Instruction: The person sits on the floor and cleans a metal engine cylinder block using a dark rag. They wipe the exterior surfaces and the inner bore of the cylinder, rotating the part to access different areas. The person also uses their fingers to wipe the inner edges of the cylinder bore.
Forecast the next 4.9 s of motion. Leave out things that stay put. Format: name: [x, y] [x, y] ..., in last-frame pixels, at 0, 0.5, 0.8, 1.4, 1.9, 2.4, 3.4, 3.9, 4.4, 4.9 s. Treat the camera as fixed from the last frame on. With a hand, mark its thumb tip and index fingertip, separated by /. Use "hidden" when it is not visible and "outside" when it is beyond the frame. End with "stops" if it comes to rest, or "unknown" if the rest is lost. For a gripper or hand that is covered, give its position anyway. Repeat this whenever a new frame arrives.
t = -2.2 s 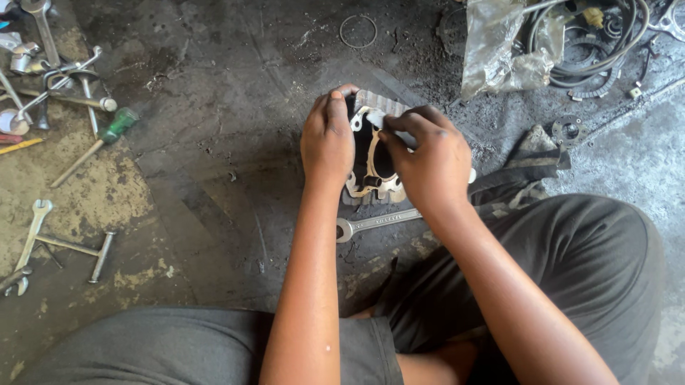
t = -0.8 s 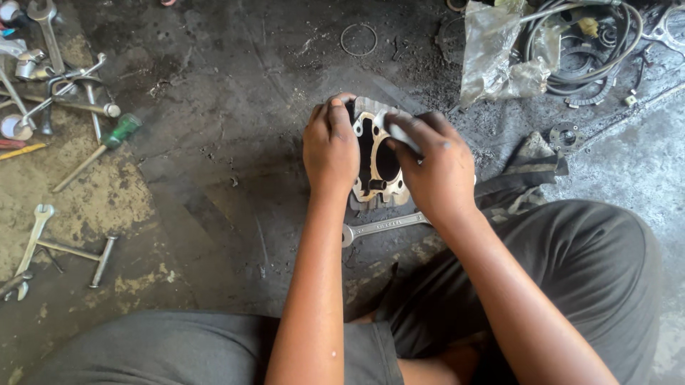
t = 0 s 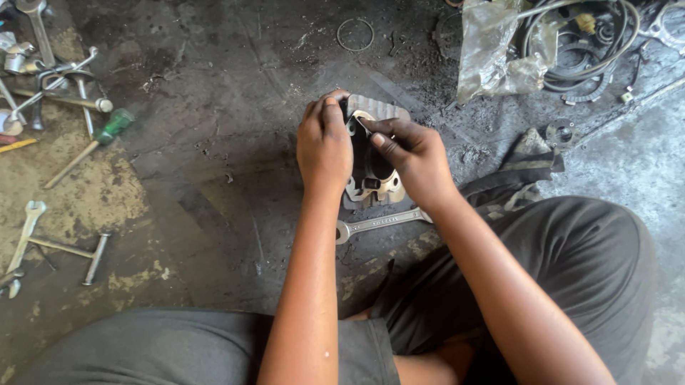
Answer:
right hand: [376, 139]/[369, 126] [380, 133]/[372, 124] [379, 136]/[369, 131] [378, 132]/[370, 132] [375, 138]/[368, 134] [376, 138]/[372, 143] [382, 128]/[379, 141] [373, 139]/[372, 145] [374, 135]/[373, 144] [376, 128]/[381, 148]

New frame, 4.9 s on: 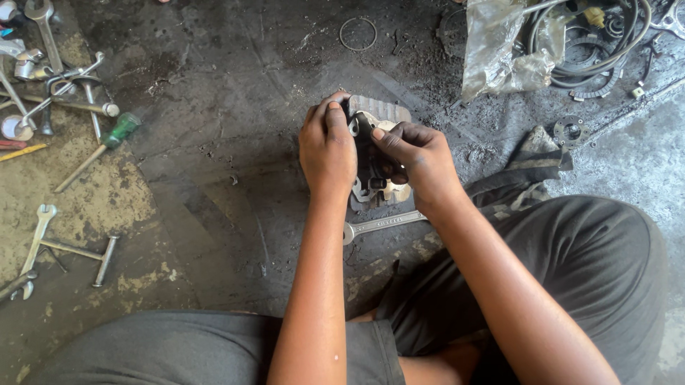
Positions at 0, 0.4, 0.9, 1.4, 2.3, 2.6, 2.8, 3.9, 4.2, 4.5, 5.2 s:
thin flat scraper blade: [367, 125] [367, 125] [377, 112] [366, 126] [373, 122] [368, 125] [365, 127] [369, 119] [366, 122] [369, 116] [367, 122]

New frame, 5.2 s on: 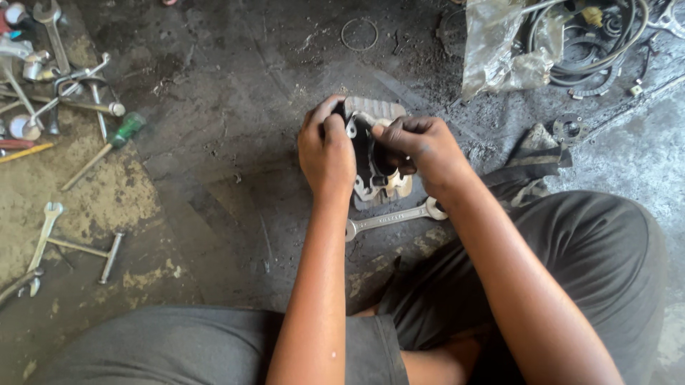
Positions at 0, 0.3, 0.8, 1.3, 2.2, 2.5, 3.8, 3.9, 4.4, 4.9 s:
finned metal engine cylinder block: [374, 152] [373, 152] [373, 152] [371, 153] [397, 128] [402, 128] stops
thin flat scraper blade: [367, 122] [369, 117] [402, 109] [434, 111] [443, 93] [442, 92] [390, 141] stops
left hand: [329, 116]/[338, 97] [328, 117]/[338, 98] [325, 116]/[339, 97] [319, 115]/[334, 101] [352, 109]/[350, 99] [371, 108]/[363, 104] [373, 109]/[369, 99] stops
right hand: [376, 132]/[385, 149] [379, 128]/[385, 147] [412, 114]/[417, 125] [432, 116]/[419, 130] [438, 99]/[447, 100] [440, 95]/[446, 101] [394, 150]/[398, 150] stops

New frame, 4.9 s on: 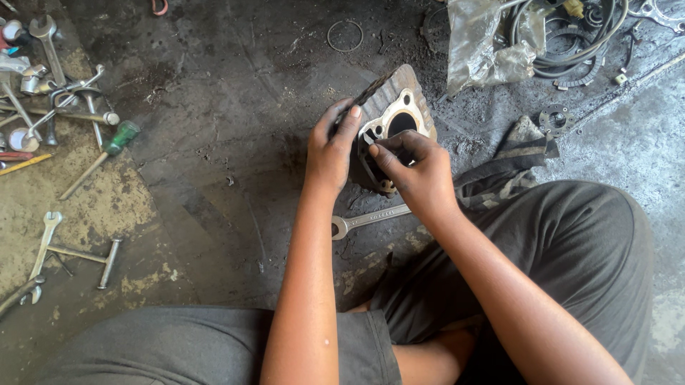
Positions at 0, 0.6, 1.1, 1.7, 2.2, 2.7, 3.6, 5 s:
finned metal engine cylinder block: [390, 129] [389, 131] [392, 130] [389, 131] [386, 132] [387, 132] [386, 130] [378, 113]
thin flat scraper blade: [370, 141] [368, 139] [368, 144] [370, 136] [368, 136] [366, 136] [364, 139] [395, 107]
left hand: [354, 110]/[353, 102] [351, 107]/[350, 94] [354, 106]/[344, 92] [354, 104]/[345, 94] stops
right hand: [374, 151]/[380, 150] [372, 146]/[376, 154] [376, 151]/[378, 158] [376, 141]/[380, 153] [377, 141]/[379, 150] [373, 143]/[377, 154] [372, 146]/[375, 154] [403, 114]/[406, 131]

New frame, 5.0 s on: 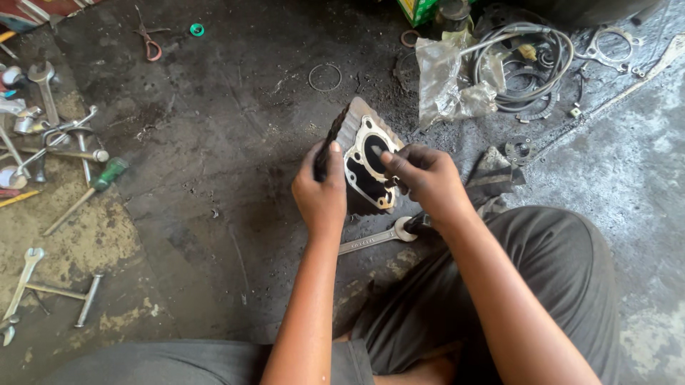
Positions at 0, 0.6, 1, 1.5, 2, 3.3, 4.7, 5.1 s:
thin flat scraper blade: [378, 152] [355, 171] [354, 172] [352, 170] [362, 171] [350, 175] [350, 172] [363, 161]
right hand: [385, 158]/[389, 173] [363, 176]/[367, 188] [362, 175]/[368, 190] [362, 174]/[366, 187] [369, 171]/[370, 189] [358, 176]/[367, 191] [358, 176]/[368, 188] [371, 163]/[371, 178]

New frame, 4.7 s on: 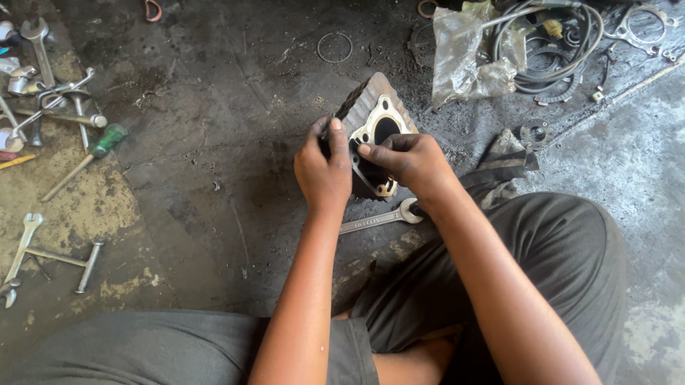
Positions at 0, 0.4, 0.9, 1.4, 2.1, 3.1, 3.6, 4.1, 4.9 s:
thin flat scraper blade: [356, 145] [371, 134] [376, 140] [363, 143] [361, 145] [362, 146] [367, 137] stops
left hand: [337, 122]/[330, 119] [337, 121]/[331, 119] [340, 118]/[331, 117] [340, 117]/[334, 117] [337, 120]/[333, 120] [340, 122]/[339, 126] stops
right hand: [364, 150]/[374, 163] [379, 136]/[378, 154] [381, 146]/[382, 139] [371, 148]/[374, 158] [369, 148]/[374, 163] [371, 151]/[381, 167] [378, 144]/[384, 164] [379, 150]/[382, 163] [377, 146]/[383, 158]

